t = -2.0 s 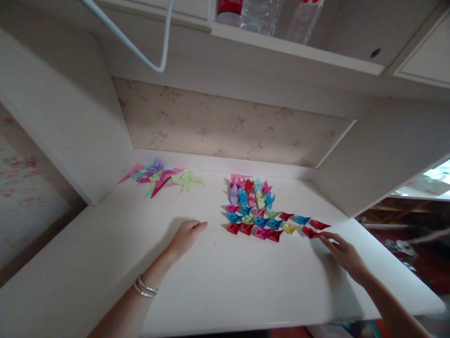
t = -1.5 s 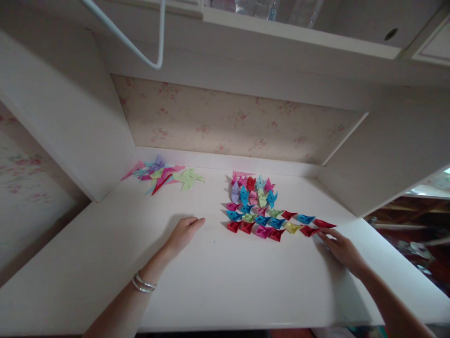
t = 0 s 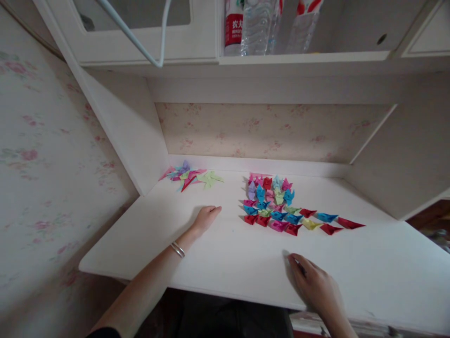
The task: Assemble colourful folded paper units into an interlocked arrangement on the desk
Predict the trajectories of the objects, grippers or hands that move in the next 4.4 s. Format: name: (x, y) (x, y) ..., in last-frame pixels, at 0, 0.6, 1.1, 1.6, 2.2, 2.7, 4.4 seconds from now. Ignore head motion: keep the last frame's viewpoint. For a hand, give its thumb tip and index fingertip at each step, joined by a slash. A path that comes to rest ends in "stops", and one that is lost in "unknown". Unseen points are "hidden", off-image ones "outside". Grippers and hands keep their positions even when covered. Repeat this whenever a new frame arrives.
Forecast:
light green paper boat: (185, 176) (185, 176) (185, 177) (250, 183) (318, 231) (309, 230) (307, 230)
left hand: (220, 207)/(212, 216) (184, 176)/(183, 177) (182, 177)/(182, 179) (242, 186)/(240, 184) (303, 225)/(309, 226) (299, 219)/(301, 220) (205, 204)/(197, 211)
right hand: (292, 263)/(289, 258) (292, 260)/(288, 258) (292, 259)/(288, 257) (293, 259)/(289, 258) (295, 259)/(290, 258) (296, 259)/(291, 258) (214, 180)/(217, 178)

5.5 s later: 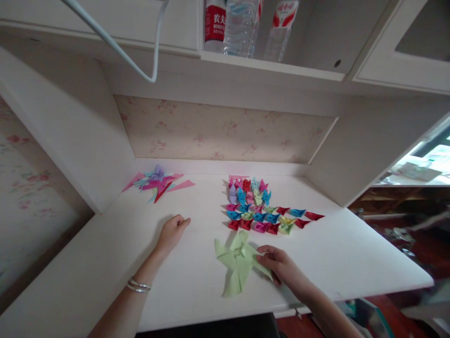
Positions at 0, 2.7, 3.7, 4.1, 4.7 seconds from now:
purple paper boat: hidden (159, 173) (309, 231) (306, 233) (300, 231)
left hand: (189, 219)/(180, 228) (163, 172)/(160, 172) (306, 226)/(303, 229) (301, 228)/(299, 229) (225, 234)/(217, 250)
right hand: (257, 254)/(256, 257) (288, 257)/(291, 269) (293, 262)/(295, 274) (292, 264)/(296, 275) (288, 266)/(293, 275)

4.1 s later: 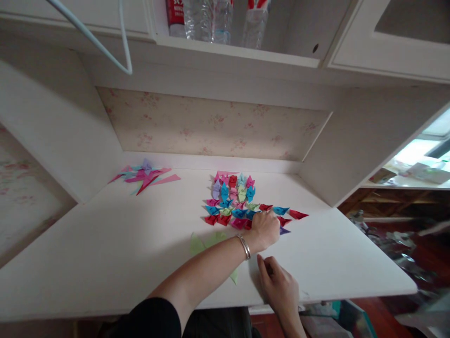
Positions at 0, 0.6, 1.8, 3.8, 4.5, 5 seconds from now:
pink folded paper triangle: (169, 178) (169, 178) (169, 178) (169, 180) (189, 169) (237, 153)
left hand: (275, 225)/(275, 227) (191, 228)/(181, 242) (129, 257)/(108, 279) (130, 254)/(112, 277) (138, 251)/(120, 270) unknown
right hand: (260, 261)/(263, 272) (257, 263)/(263, 272) (215, 229)/(220, 239) (161, 192)/(163, 189) (195, 176)/(191, 177) (238, 164)/(237, 154)

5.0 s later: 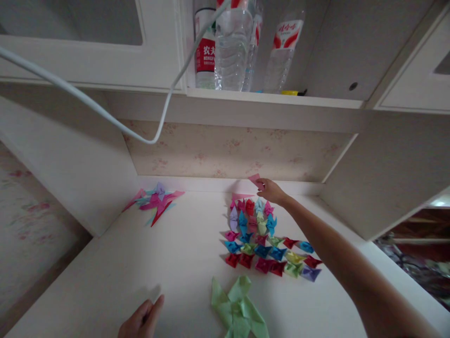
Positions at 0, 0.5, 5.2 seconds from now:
pink folded paper triangle: (255, 179) (253, 178) (245, 197)
right hand: (258, 194)/(255, 182) (258, 180)/(258, 180) (273, 292)/(271, 297)

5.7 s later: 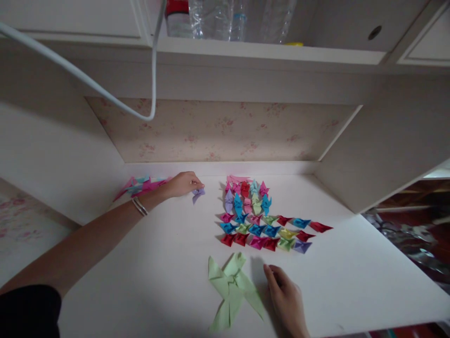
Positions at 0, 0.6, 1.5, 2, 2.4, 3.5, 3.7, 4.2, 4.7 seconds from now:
lavender paper crane: (198, 192) (250, 186) (275, 193) (273, 195) (272, 191) stops
left hand: (203, 186)/(202, 188) (246, 190)/(246, 189) (276, 185)/(278, 187) (276, 188)/(276, 188) (242, 191)/(245, 193) (173, 231)/(179, 232) (173, 231)/(178, 231) (173, 230)/(180, 232) (176, 232)/(182, 234)
right hand: (266, 268)/(263, 272) (267, 270)/(262, 276) (263, 266)/(259, 273) (262, 264)/(259, 272) (262, 266)/(259, 274) (185, 223)/(187, 232) (161, 210)/(160, 211) (157, 192)/(161, 190) unknown

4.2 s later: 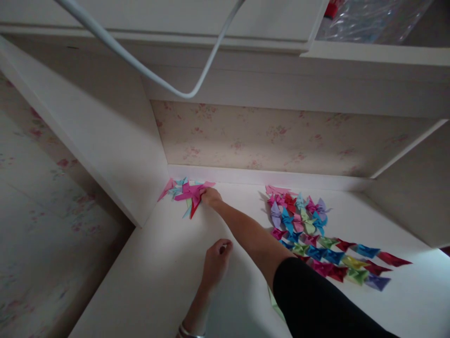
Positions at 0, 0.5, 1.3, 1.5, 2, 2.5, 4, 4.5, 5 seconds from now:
pink folded paper triangle: (208, 185) (212, 190) (219, 198) (221, 201) (231, 207) (258, 194) (275, 187) stops

